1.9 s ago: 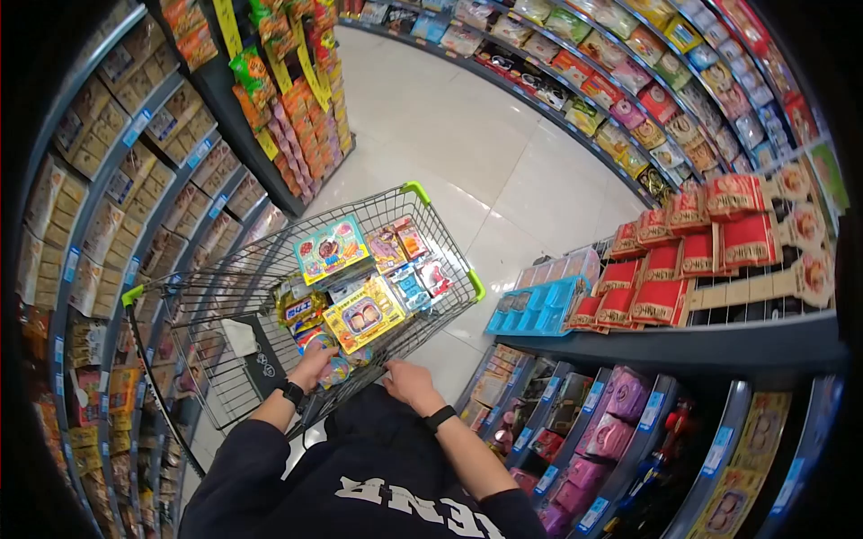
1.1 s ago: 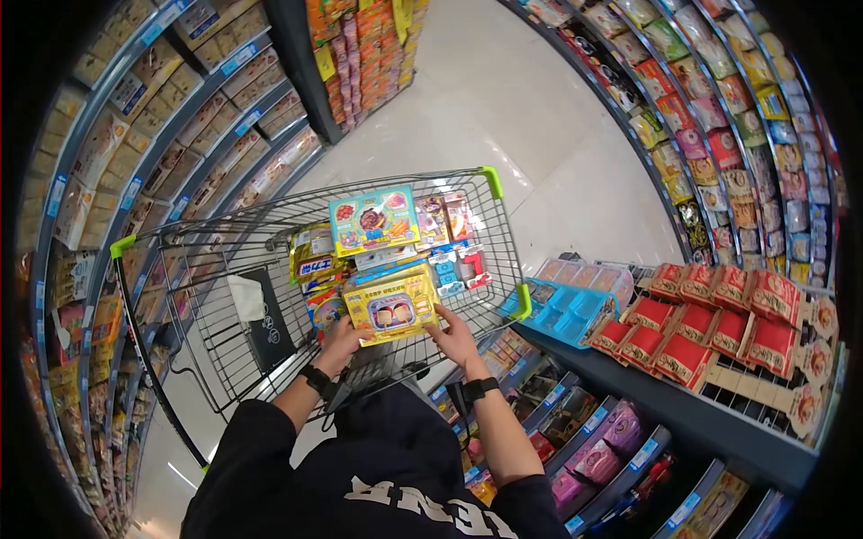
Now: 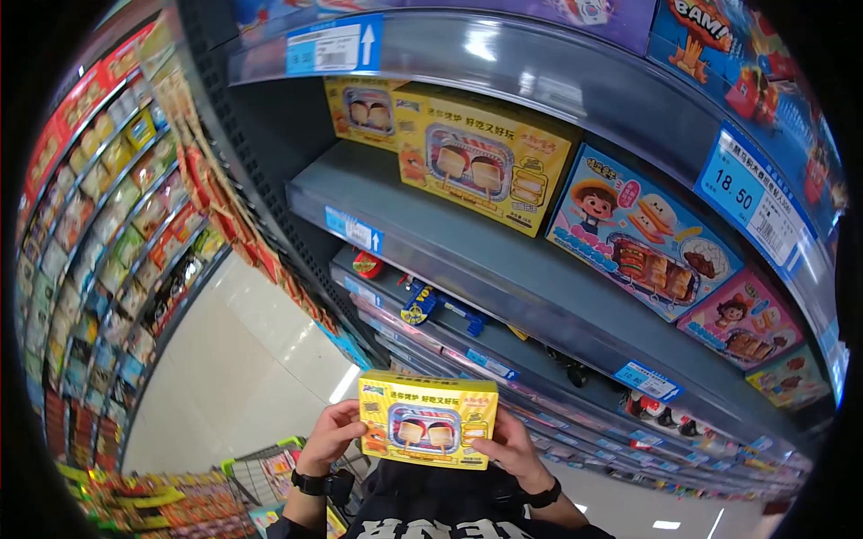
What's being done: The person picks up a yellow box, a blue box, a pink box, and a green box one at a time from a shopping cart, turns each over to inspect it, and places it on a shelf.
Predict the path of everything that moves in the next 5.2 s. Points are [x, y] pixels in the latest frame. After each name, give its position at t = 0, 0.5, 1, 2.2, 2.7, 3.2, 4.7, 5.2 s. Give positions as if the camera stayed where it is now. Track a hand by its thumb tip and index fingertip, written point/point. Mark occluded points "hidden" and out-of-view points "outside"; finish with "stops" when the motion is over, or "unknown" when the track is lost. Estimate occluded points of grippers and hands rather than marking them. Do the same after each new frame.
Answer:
yellow marshmallow grill box: [427, 422] [377, 359] [374, 364] [362, 377] [339, 368] [351, 370] [348, 377] [339, 372]
left hand: [365, 427]/[372, 405] [328, 373]/[342, 331] [328, 368]/[345, 335] [330, 413]/[308, 373] [332, 415]/[329, 376] [321, 404]/[335, 373] [333, 401]/[327, 367] [332, 406]/[327, 370]
right hand: [473, 441]/[475, 403] [416, 390]/[431, 359] [401, 396]/[417, 370] [379, 414]/[399, 388] [345, 423]/[351, 395] [362, 418]/[379, 397] [345, 422]/[355, 391] [334, 420]/[339, 391]

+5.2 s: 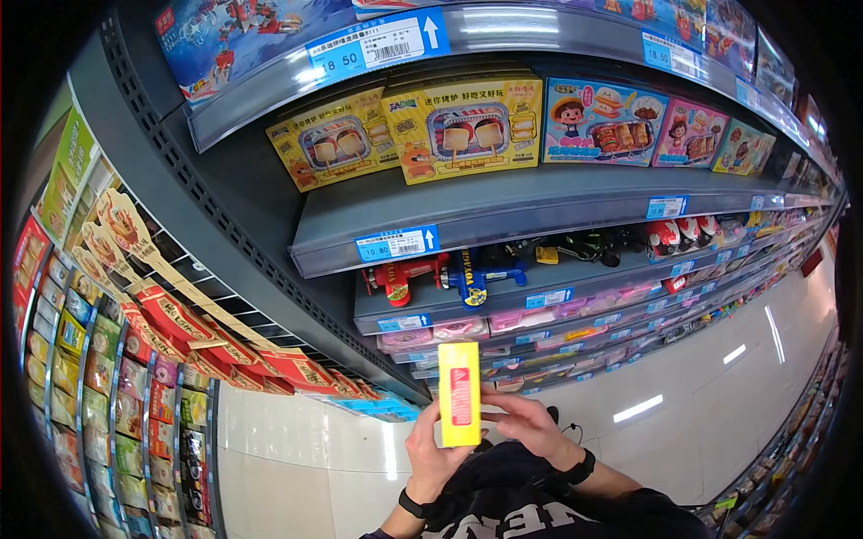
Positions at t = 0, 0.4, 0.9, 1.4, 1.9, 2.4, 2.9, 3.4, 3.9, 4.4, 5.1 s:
yellow marshmallow grill box: [460, 393] [436, 385] [435, 401] [441, 384] [465, 386] [463, 392] [468, 418] [468, 397] [466, 396] [455, 396] [329, 248]
left hand: [472, 430]/[445, 402] [417, 419]/[433, 390] [410, 416]/[439, 403] [413, 415]/[443, 392] [425, 418]/[407, 384] [416, 419]/[398, 389] [404, 437]/[391, 387] [406, 411]/[419, 394] [403, 407]/[420, 397] [380, 421]/[389, 391] [310, 298]/[259, 272]
right hand: [498, 427]/[481, 403] [511, 398]/[531, 354] [470, 452]/[457, 422] [487, 424]/[493, 374] [522, 402]/[524, 358] [523, 404]/[519, 361] [533, 425]/[528, 352] [538, 380]/[522, 367] [536, 376]/[520, 372] [529, 402]/[531, 349] [458, 286]/[466, 208]

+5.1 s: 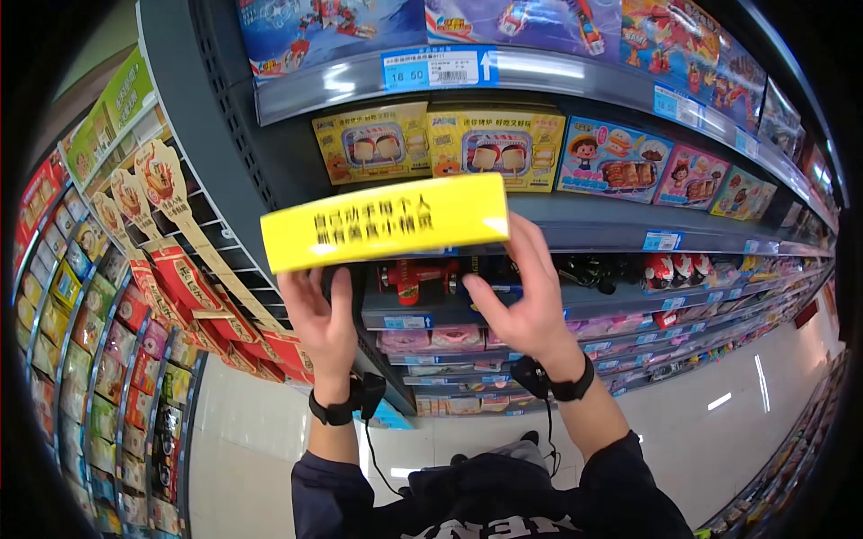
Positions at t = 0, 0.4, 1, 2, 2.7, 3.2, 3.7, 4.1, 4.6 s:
yellow marshmallow grill box: [386, 224] [356, 167] [361, 173] [367, 163] stops
left hand: [342, 274]/[299, 243] [335, 225]/[269, 199] [388, 217]/[356, 182] [394, 191]/[354, 178] [419, 179]/[405, 172] [422, 173]/[408, 171] [421, 418]/[404, 414] outside outside
right hand: [479, 277]/[495, 212] [438, 219]/[454, 164] [427, 206]/[435, 170] [481, 196]/[523, 150] [484, 198]/[509, 158] [495, 206]/[520, 153] [423, 393]/[395, 363] outside outside

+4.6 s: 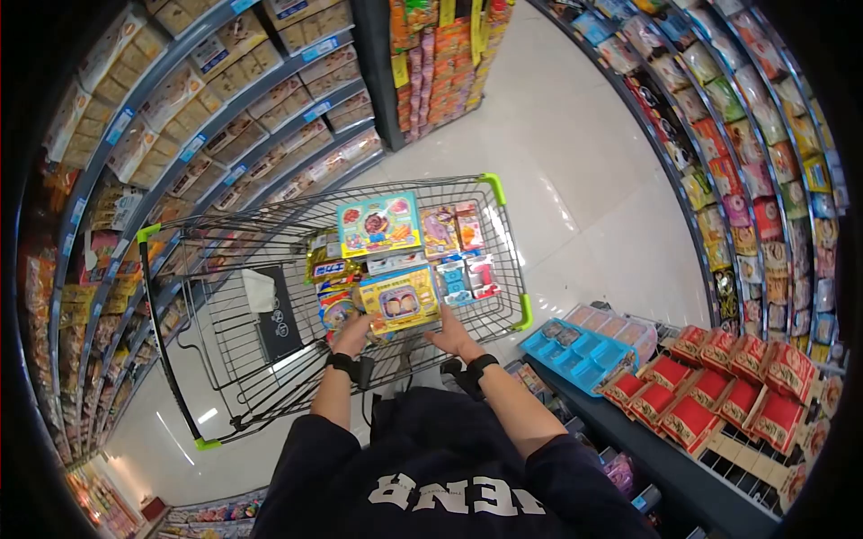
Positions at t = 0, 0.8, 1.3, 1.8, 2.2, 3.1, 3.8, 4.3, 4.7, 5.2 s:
yellow marshmallow grill box: [399, 302] [574, 326] outside outside outside outside outside outside outside outside
left hand: [377, 312]/[375, 313] [529, 339]/[532, 321] [596, 538]/[619, 519] outside [627, 531]/[631, 525] outside outside outside outside outside
right hand: [424, 333]/[438, 304] [609, 388]/[618, 374] outside outside outside outside outside outside outside outside

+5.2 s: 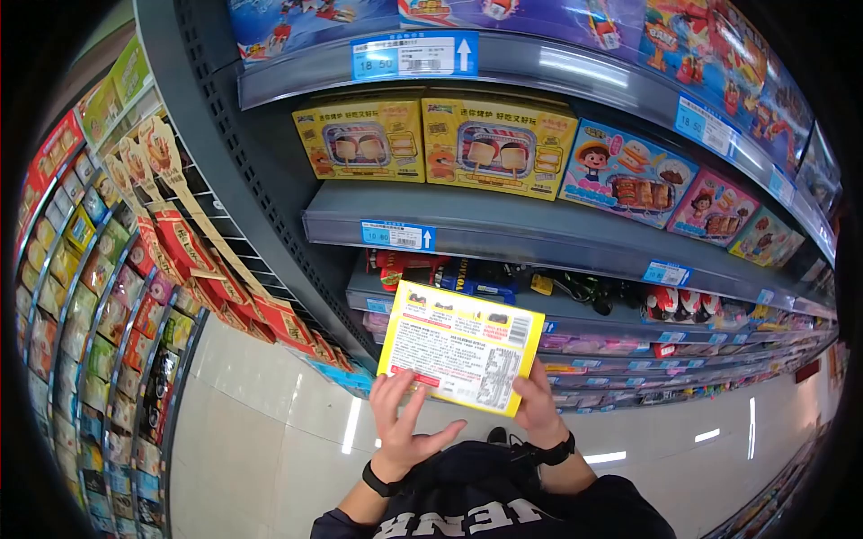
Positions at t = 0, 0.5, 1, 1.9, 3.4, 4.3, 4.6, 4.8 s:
yellow marshmallow grill box: [460, 348] [412, 362] [433, 348] [433, 365] [464, 349] [452, 363] [453, 369] [445, 360]
left hand: [460, 422]/[427, 389] [445, 416]/[423, 382] [411, 398]/[416, 364] [398, 369]/[418, 355] [398, 396]/[378, 342] [378, 384]/[371, 341] [370, 374]/[383, 341] [366, 370]/[389, 355]
right hand: [513, 382]/[506, 340] [478, 404]/[467, 368] [495, 363]/[487, 335] [487, 396]/[467, 371] [519, 364]/[516, 330] [514, 387]/[522, 328] [529, 368]/[520, 322] [519, 358]/[509, 337]

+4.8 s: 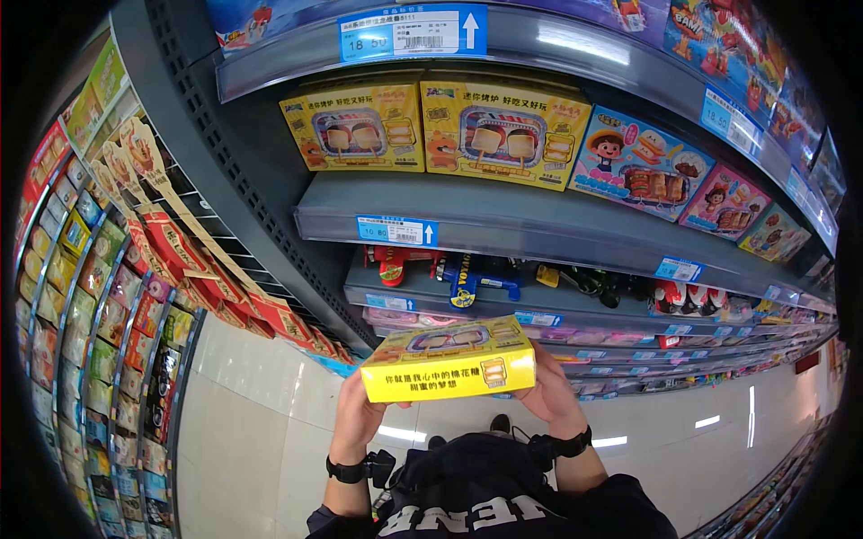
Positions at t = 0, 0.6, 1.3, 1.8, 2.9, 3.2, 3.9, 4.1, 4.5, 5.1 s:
yellow marshmallow grill box: [449, 360] [447, 351] [501, 163] [508, 156] [501, 155] [501, 155] hidden hidden hidden hidden
left hand: [367, 374]/[390, 356] [366, 378]/[365, 345] [418, 242]/[386, 176] [422, 234]/[420, 172] [399, 391]/[369, 372] [443, 507]/[421, 498] outside outside outside outside
right hand: [526, 357]/[515, 335] [527, 372]/[531, 323] [595, 225]/[615, 191] [574, 217]/[601, 178] [484, 363]/[474, 315] [435, 470]/[405, 452] outside outside outside outside

